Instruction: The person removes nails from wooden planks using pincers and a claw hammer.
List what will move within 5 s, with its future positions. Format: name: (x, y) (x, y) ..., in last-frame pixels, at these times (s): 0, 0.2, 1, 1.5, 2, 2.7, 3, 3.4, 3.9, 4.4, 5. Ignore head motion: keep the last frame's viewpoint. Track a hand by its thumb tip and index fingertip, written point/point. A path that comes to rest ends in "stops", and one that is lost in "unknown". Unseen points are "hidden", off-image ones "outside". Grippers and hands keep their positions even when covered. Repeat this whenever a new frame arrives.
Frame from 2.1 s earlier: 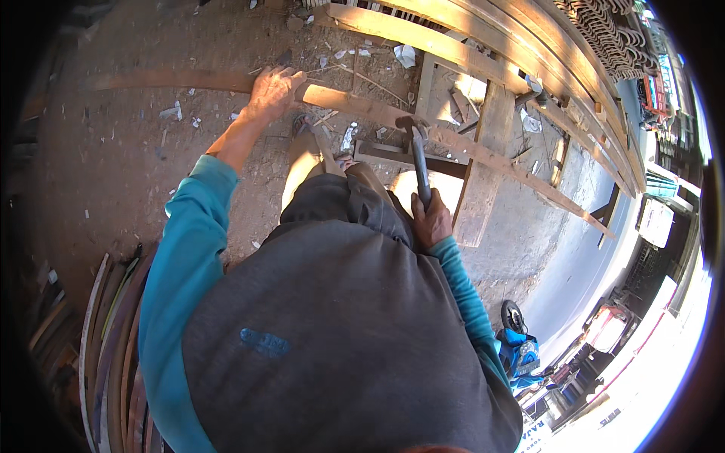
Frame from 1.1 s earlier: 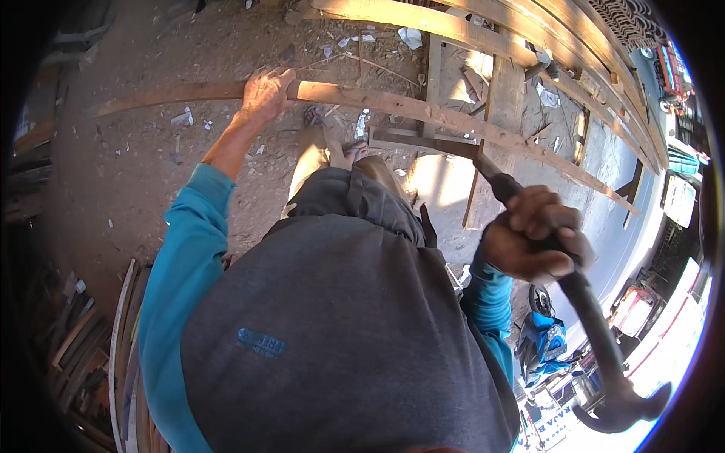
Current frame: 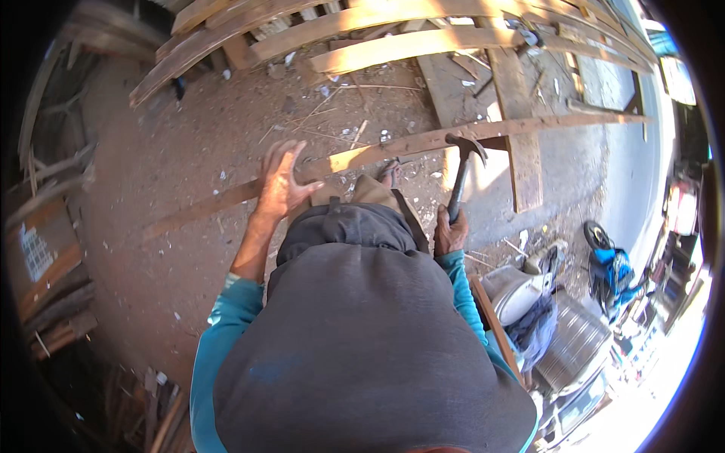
claw hammer: (461, 178) (442, 191) (420, 183) (427, 168) (427, 182) (401, 191) (394, 192) (401, 196) (408, 202) (376, 209) (299, 207)
long narrow wooden plank: (436, 139) (436, 139) (549, 177) (563, 178) (537, 179) (465, 144) (473, 150) (494, 161) (299, 186) (238, 188) (222, 184)
left hand: (320, 185)/(305, 141) (281, 199)/(274, 152) (284, 185)/(279, 155) (287, 183)/(279, 145) (270, 179)/(253, 148) (182, 224)/(176, 201) (183, 225)/(179, 209) (203, 220)/(193, 196) (209, 215)/(203, 203) (206, 206)/(206, 185) (213, 199)/(209, 160)
right hand: (442, 208)/(444, 214) (420, 215)/(426, 223) (411, 211)/(418, 212) (418, 202)/(425, 202) (414, 208)/(419, 209) (378, 217)/(385, 225) (375, 221)/(382, 228) (381, 222)/(389, 224) (385, 226)/(385, 233) (356, 235)/(362, 244) (287, 236)/(305, 241)

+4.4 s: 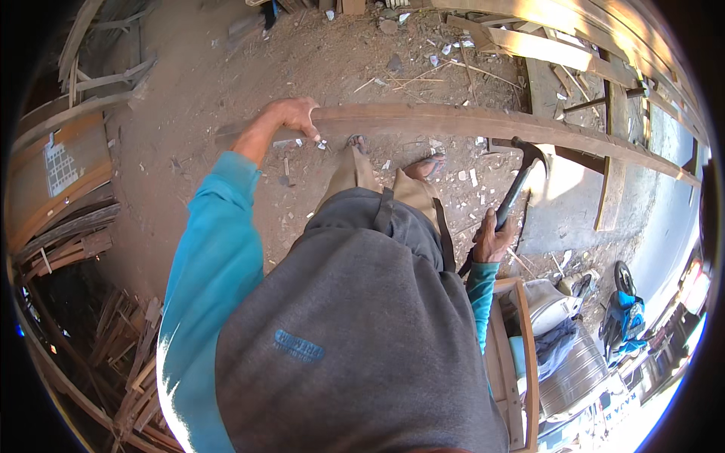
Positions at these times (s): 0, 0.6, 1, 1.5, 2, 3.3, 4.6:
claw hammer: (514, 189) (435, 164) (447, 163) (430, 160) (438, 176) (415, 178) (386, 214)
long narrow wooden plank: (510, 125) (517, 121) (524, 123) (513, 132) (505, 134) (538, 135) (475, 122)
left hand: (314, 136)/(314, 113) (325, 131)/(331, 86) (319, 122)/(331, 94) (318, 158)/(333, 137) (274, 159)/(280, 127) (270, 156)/(269, 139) (263, 157)/(265, 136)
right hand: (491, 208)/(488, 219) (418, 192)/(427, 202) (424, 191)/(432, 200) (415, 193)/(424, 201) (419, 203)/(423, 216) (397, 205)/(409, 209) (363, 227)/(368, 240)

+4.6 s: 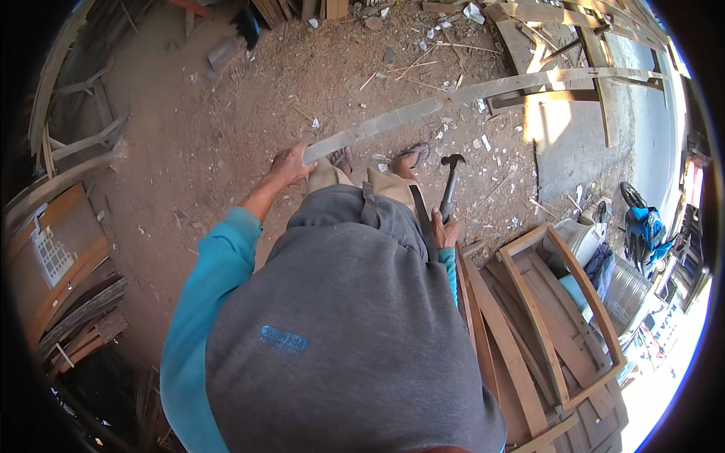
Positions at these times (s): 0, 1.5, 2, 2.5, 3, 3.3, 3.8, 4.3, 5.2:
claw hammer: (449, 189) (424, 166) (449, 188) (444, 169) (438, 143) (462, 125) (461, 133) (481, 137) (523, 187)
long narrow wooden plank: (510, 84) (510, 91) (532, 89) (546, 81) (545, 77) (545, 80) (545, 80) (547, 82) (561, 77)
left hand: (315, 164)/(308, 143) (316, 166)/(314, 148) (333, 168)/(328, 129) (353, 150)/(353, 121) (352, 154)/(347, 127) (357, 156)/(355, 130) (358, 151)/(357, 128) (357, 154)/(356, 132) (368, 133)/(355, 108)
right hand: (434, 208)/(437, 221) (414, 199)/(426, 200) (435, 218)/(440, 223) (455, 198)/(465, 194) (457, 162)/(468, 152) (466, 157)/(475, 155) (462, 165)/(472, 170) (469, 165)/(474, 173) (511, 205)/(506, 214)

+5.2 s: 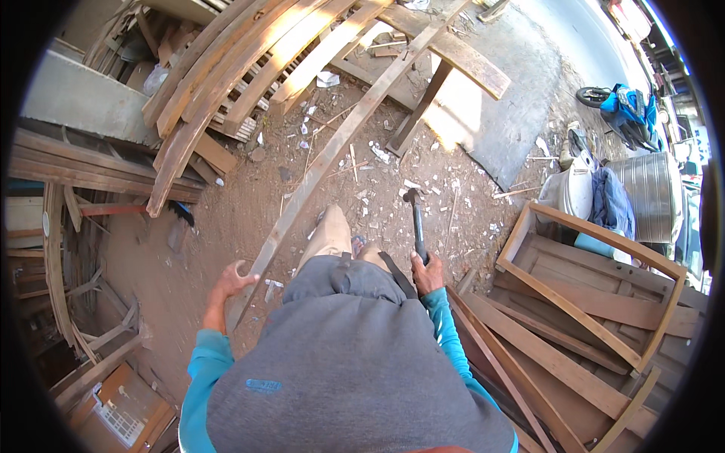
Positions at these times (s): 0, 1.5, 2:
claw hammer: (417, 225) (532, 97) (556, 94)
long narrow wooden plank: (379, 88) (424, 30) (451, 11)
left hand: (255, 278)/(241, 262) (371, 106)/(349, 87) (468, 80)/(460, 65)
right hand: (412, 253)/(417, 262) (531, 117)/(530, 116) (564, 95)/(552, 95)

